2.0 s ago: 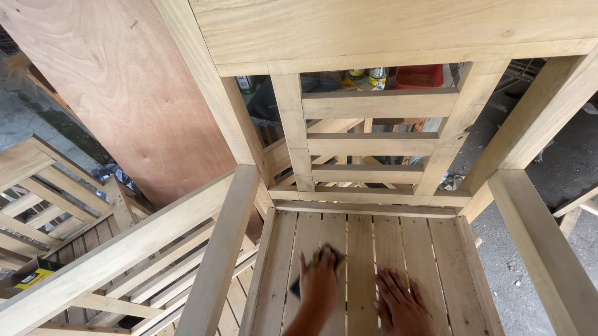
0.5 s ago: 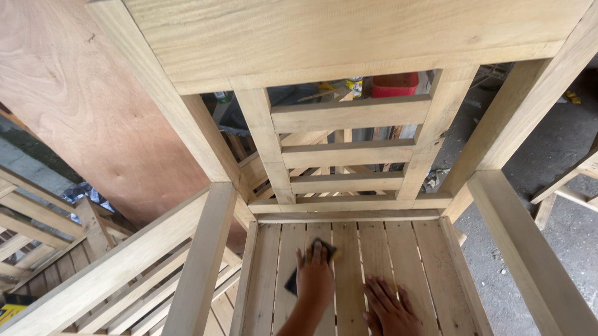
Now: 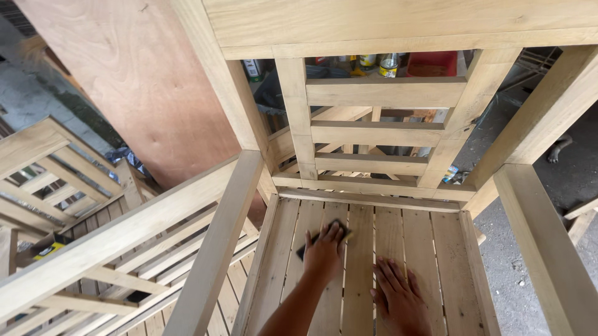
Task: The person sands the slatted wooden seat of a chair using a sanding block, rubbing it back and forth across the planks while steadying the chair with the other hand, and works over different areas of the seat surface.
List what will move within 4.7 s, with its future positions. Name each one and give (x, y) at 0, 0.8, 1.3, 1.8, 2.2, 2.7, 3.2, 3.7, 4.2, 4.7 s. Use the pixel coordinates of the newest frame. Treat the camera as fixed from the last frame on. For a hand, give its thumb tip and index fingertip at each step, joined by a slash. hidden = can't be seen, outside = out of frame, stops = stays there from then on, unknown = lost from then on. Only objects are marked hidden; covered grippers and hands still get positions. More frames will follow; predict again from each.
black and yellow sanding block: (323, 241) (313, 326) (321, 304) (328, 302) (323, 309) (310, 305) (311, 306) (310, 307) (312, 317) outside
left hand: (342, 236)/(342, 223) (336, 333)/(336, 309) (343, 313)/(341, 291) (349, 314)/(348, 293) (341, 327)/(346, 310) (327, 323)/(337, 312) (328, 328)/(335, 315) outside/(331, 333) outside/(342, 321) outside
right hand: (371, 285)/(375, 259) (353, 327)/(364, 287) outside/(370, 295) outside/(381, 316) outside/(383, 313) outside/(384, 310) outside/(387, 312) outside/(385, 312) outside/(384, 310) outside/(383, 309)

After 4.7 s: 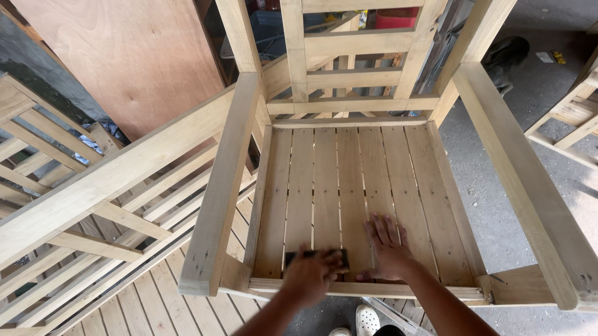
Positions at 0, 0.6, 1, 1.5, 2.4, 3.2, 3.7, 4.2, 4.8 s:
black and yellow sanding block: (317, 261) (305, 243) (313, 264) (292, 270) (308, 270) (304, 248) (301, 252) (307, 233) (308, 191)
left hand: (327, 262)/(328, 262) (318, 252)/(321, 251) (322, 267)/(325, 265) (303, 289)/(310, 277) (325, 287)/(323, 286) (319, 249)/(317, 235) (318, 251)/(317, 238) (321, 231)/(317, 219) (320, 197)/(317, 193)
right hand: (357, 282)/(367, 220) (355, 283)/(366, 222) (353, 284)/(365, 223) (353, 285)/(366, 225) (355, 283)/(363, 221) (353, 282)/(362, 220) (351, 284)/(363, 223) (352, 278)/(364, 222) (359, 259)/(364, 223)

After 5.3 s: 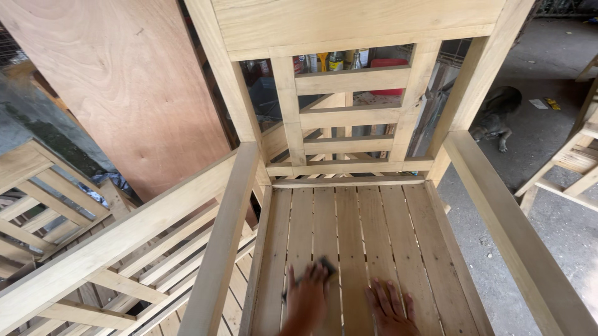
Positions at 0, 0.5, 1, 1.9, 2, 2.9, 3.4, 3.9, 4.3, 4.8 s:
black and yellow sanding block: (310, 279) (313, 287) (313, 318) (322, 318) (319, 314) (318, 322) (283, 308) (327, 322) (325, 323) (340, 326)
left hand: (329, 279)/(325, 265) (332, 288)/(335, 274) (328, 329)/(336, 317) (346, 324)/(347, 304) (333, 322)/(338, 307) (346, 331)/(346, 314) (296, 326)/(319, 303) outside/(361, 328) outside outside
right hand: (369, 319)/(370, 284) (367, 324)/(368, 280) outside/(371, 287) outside/(370, 279) outside/(370, 277) (356, 332)/(367, 273) (351, 299)/(356, 252) (369, 327)/(371, 281) outside/(391, 284) outside/(391, 289)

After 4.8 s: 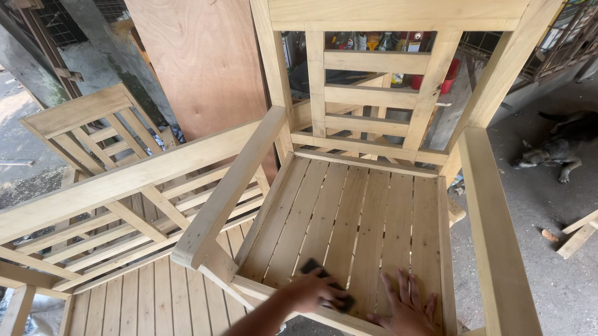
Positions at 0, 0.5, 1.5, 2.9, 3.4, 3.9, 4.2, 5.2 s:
black and yellow sanding block: (327, 286) (340, 292) (329, 278) (338, 302) (341, 289) (336, 272) (323, 251) (331, 254)
left hand: (324, 299)/(341, 308) (330, 306)/(350, 312) (334, 280)/(355, 277) (353, 301)/(369, 291) (348, 291)/(372, 280) (352, 274)/(367, 267) (340, 257)/(347, 249) (349, 264)/(357, 252)
right hand: (365, 317)/(385, 272) (365, 325)/(384, 275) (369, 328)/(390, 276) (365, 335)/(392, 272) (360, 328)/(390, 266) (364, 309)/(386, 259) (379, 278)/(390, 237) (390, 249)/(394, 223)

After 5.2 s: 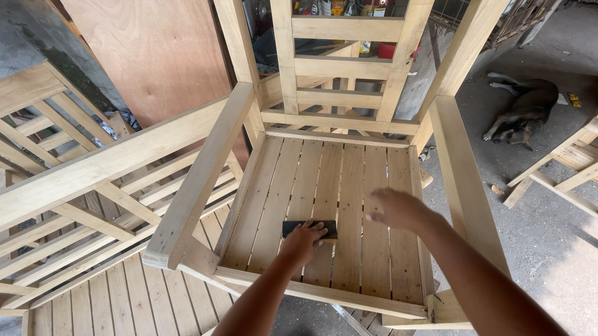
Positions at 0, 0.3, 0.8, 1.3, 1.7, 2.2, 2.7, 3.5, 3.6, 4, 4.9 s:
black and yellow sanding block: (309, 231) (301, 238) (312, 250) (319, 253) (324, 252) (327, 248) (328, 222) (326, 245) (323, 220) (325, 242) (327, 244)
left hand: (328, 239)/(335, 226) (318, 246)/(325, 235) (324, 254)/(334, 244) (325, 258)/(344, 245) (327, 255)/(348, 240) (338, 249)/(350, 236) (343, 230)/(350, 214) (333, 255)/(342, 244) (333, 229)/(341, 219) (335, 254)/(343, 240) (337, 256)/(344, 240)
right hand: (366, 220)/(368, 194) (365, 234)/(367, 208) (371, 217)/(378, 196) (374, 217)/(381, 198) (372, 216)/(380, 196) (373, 220)/(382, 198) (356, 273)/(367, 229) (352, 286)/(371, 230) (352, 281)/(371, 230) (358, 256)/(373, 230) (364, 255)/(374, 232)

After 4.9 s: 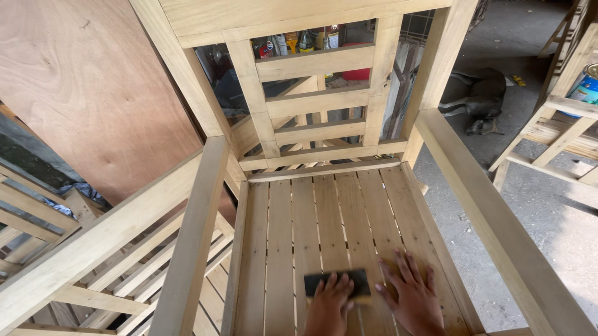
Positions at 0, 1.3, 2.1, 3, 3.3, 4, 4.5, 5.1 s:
black and yellow sanding block: (337, 286) (327, 250) (318, 231) (311, 232) (312, 256) (307, 235) (302, 246) (311, 265)
left hand: (352, 297)/(354, 275) (343, 260)/(340, 242) (340, 236)/(335, 222) (331, 244)/(328, 232) (331, 257)/(329, 243) (327, 242)/(323, 228) (322, 247)/(319, 235) (334, 263)/(329, 247)
right hand: (379, 287)/(382, 258) (383, 278)/(390, 254) (379, 276)/(388, 252) (357, 244)/(363, 219) stops

